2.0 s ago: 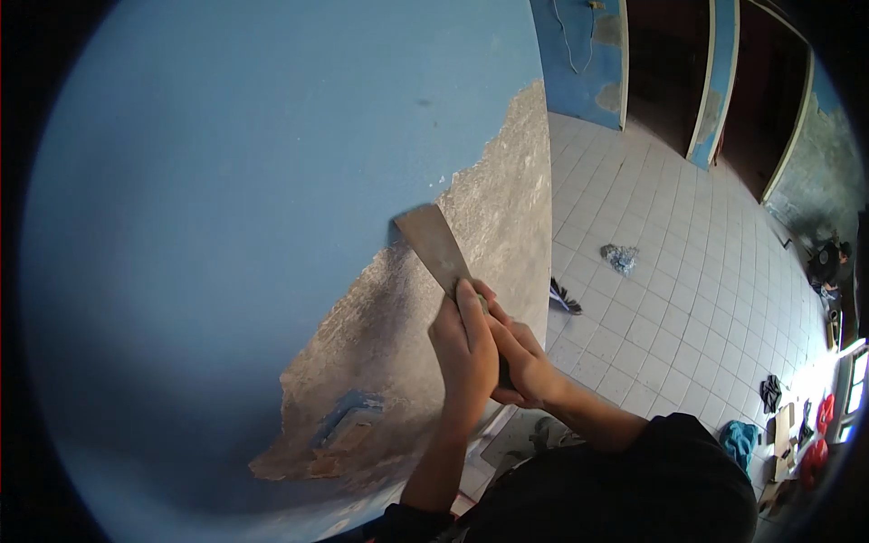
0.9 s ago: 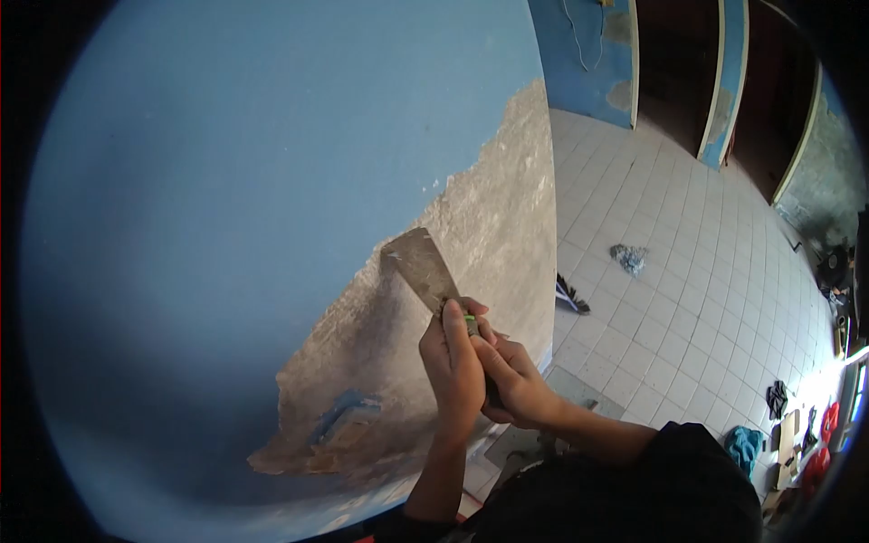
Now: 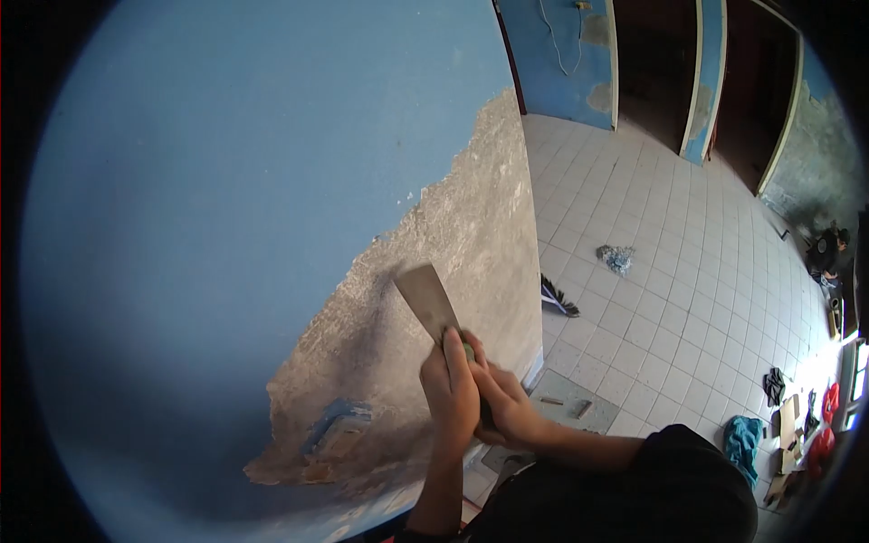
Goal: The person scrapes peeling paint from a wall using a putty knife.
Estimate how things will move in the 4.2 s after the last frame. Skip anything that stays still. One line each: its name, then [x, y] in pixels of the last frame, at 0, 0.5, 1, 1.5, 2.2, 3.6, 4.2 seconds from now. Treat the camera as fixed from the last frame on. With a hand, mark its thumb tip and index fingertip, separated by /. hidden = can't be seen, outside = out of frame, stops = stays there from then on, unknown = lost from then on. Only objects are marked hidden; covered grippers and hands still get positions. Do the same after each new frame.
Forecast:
putty knife with green and black handle: [448, 335] [441, 320] [437, 286] [443, 279] [436, 241] [492, 263] [496, 264]
left hand: [446, 326]/[473, 341] [442, 311]/[469, 326] [444, 295]/[471, 313] [447, 281]/[473, 302] [441, 254]/[467, 270] [491, 265]/[519, 275] [489, 252]/[515, 274]
right hand: [469, 361]/[451, 338] [472, 335]/[447, 334] [467, 333]/[445, 330] [471, 321]/[447, 306] [468, 290]/[438, 287] [521, 293]/[498, 297] [516, 278]/[496, 300]

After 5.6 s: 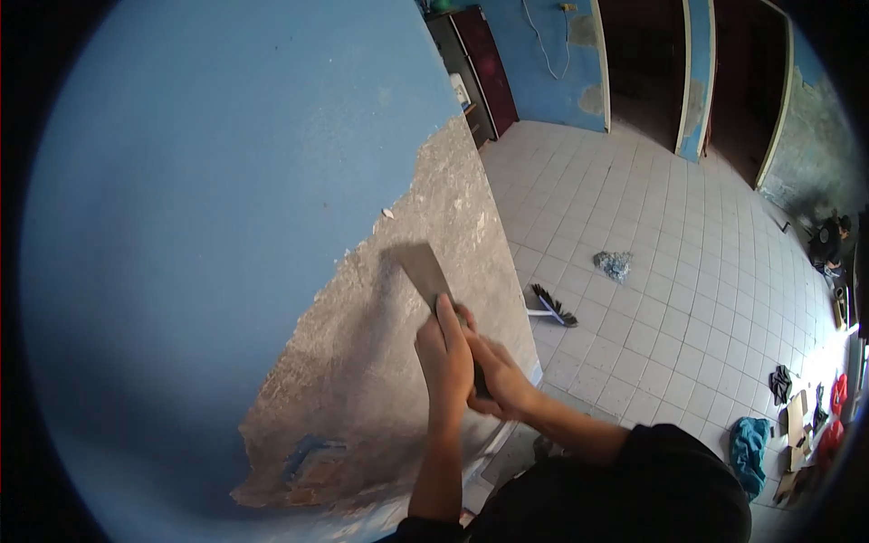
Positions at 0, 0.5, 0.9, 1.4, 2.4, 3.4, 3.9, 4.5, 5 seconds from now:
putty knife with green and black handle: [444, 305] [449, 331] [426, 266] [440, 303] [422, 290] [425, 228] [453, 243] [432, 230] [444, 183]
left hand: [440, 293]/[470, 319] [447, 327]/[473, 336] [439, 265]/[453, 272] [444, 303]/[468, 305] [435, 289]/[453, 293] [441, 236]/[460, 251] [460, 248]/[480, 251] [453, 230]/[471, 241] [457, 195]/[474, 201]
right hand: [467, 324]/[438, 341] [471, 347]/[459, 376] [448, 312]/[434, 316] [462, 364]/[466, 322] [445, 360]/[437, 314] [443, 303]/[440, 260] [477, 306]/[477, 264] [470, 296]/[465, 256] [474, 258]/[471, 219]

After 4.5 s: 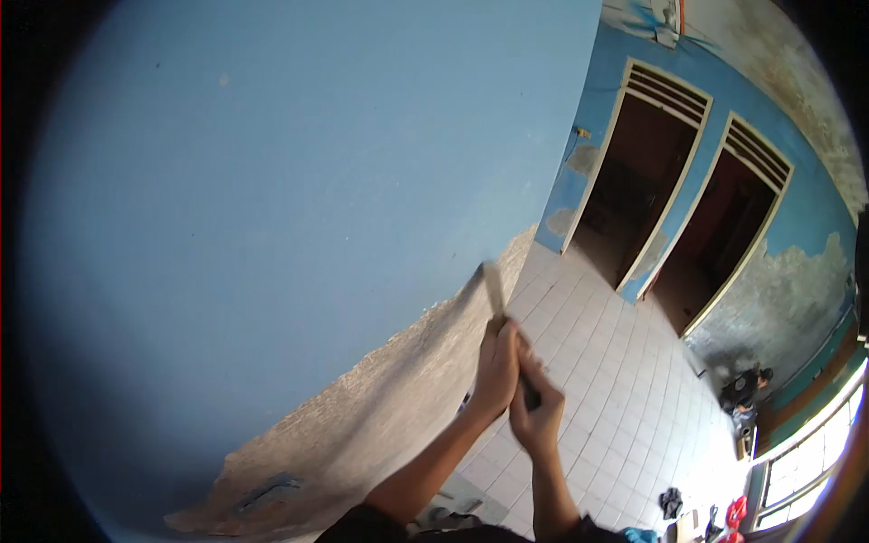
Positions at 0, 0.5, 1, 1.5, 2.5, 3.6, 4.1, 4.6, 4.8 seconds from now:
putty knife with green and black handle: [501, 319] [527, 286] [531, 327] [531, 328] [555, 263] [558, 264] [566, 254] [503, 387] [478, 363]
left hand: [520, 325]/[527, 339] [534, 300]/[540, 308] [542, 331]/[549, 337] [542, 316]/[552, 326] [561, 273]/[564, 282] [565, 266]/[571, 271] [570, 259]/[575, 266] [511, 376]/[521, 376] [496, 355]/[505, 362]
right hand: [523, 383]/[526, 350] [536, 355]/[539, 323] [544, 387]/[546, 352] [547, 372]/[552, 337] [561, 329]/[565, 298] [572, 319]/[574, 294] [572, 307]/[578, 280] [510, 433]/[522, 408] [492, 413]/[503, 390]

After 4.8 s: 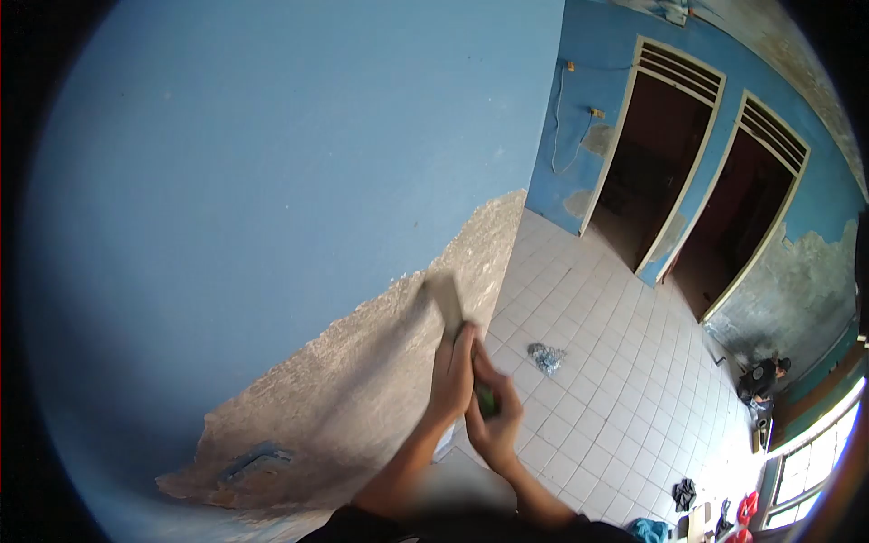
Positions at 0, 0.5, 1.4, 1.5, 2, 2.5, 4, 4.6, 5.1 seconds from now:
putty knife with green and black handle: [459, 337] [474, 382] [458, 355] [459, 320] [474, 295] [464, 351] [496, 266] [475, 356] [479, 340]
left hand: [476, 329]/[488, 337] [485, 372]/[508, 383] [469, 330]/[477, 348] [472, 313]/[476, 341] [489, 288]/[488, 322] [475, 336]/[482, 364] [511, 265]/[508, 295] [486, 331]/[491, 358] [488, 312]/[497, 336]
right hand: [473, 390]/[485, 367] [491, 436]/[496, 410] [474, 397]/[482, 374] [475, 383]/[481, 362] [484, 369]/[490, 349] [479, 413]/[486, 389] [501, 343]/[512, 316] [488, 403]/[498, 376] [499, 386]/[505, 360]

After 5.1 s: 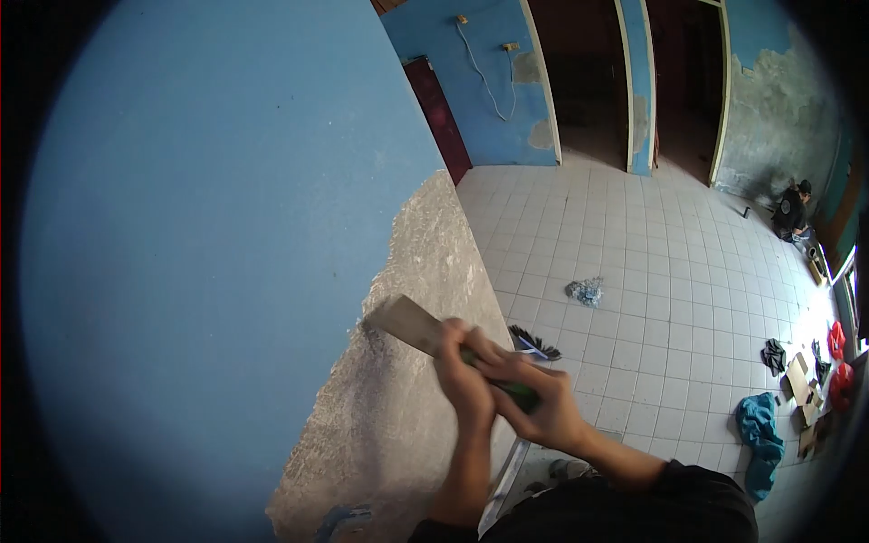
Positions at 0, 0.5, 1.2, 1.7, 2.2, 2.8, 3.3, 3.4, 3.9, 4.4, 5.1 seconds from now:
putty knife with green and black handle: [447, 346] [431, 320] [452, 367] [431, 303] [436, 271] [462, 298] [457, 316] [423, 272] [537, 378] [541, 364] [502, 264]
left hand: [444, 315]/[466, 332] [439, 305]/[459, 322] [443, 333]/[457, 349] [439, 284]/[454, 305] [441, 261]/[458, 288] [456, 272]/[481, 303] [454, 285]/[475, 309] [431, 249]/[451, 275] [503, 380]/[499, 378] [510, 451]/[513, 451] [488, 465]/[498, 459]
right hand: [488, 381]/[480, 354] [476, 382]/[472, 353] [484, 405]/[481, 381] [469, 356]/[466, 333] [476, 342]/[476, 315] [498, 347]/[496, 321] [494, 358]/[496, 334] [467, 328]/[471, 307] [552, 386]/[540, 390] [558, 382]/[552, 372] [513, 268]/[510, 252]

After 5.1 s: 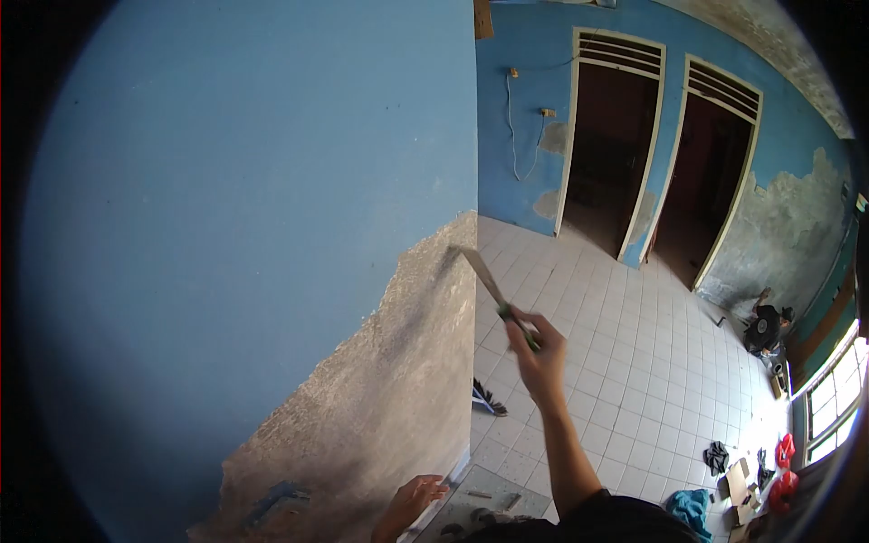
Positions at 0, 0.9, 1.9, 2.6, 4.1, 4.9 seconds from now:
putty knife with green and black handle: [501, 304] [497, 271] [522, 231] [494, 275] [516, 263] [513, 290]
left hand: [432, 482]/[441, 481] [428, 499]/[431, 483] [414, 495]/[419, 483] [440, 511]/[451, 496] [440, 516]/[448, 503] [445, 510]/[451, 495]
right hand: [510, 310]/[511, 296] [511, 279]/[511, 266] [530, 256]/[529, 246] [516, 307]/[516, 293] [524, 290]/[523, 275] [524, 319]/[525, 303]

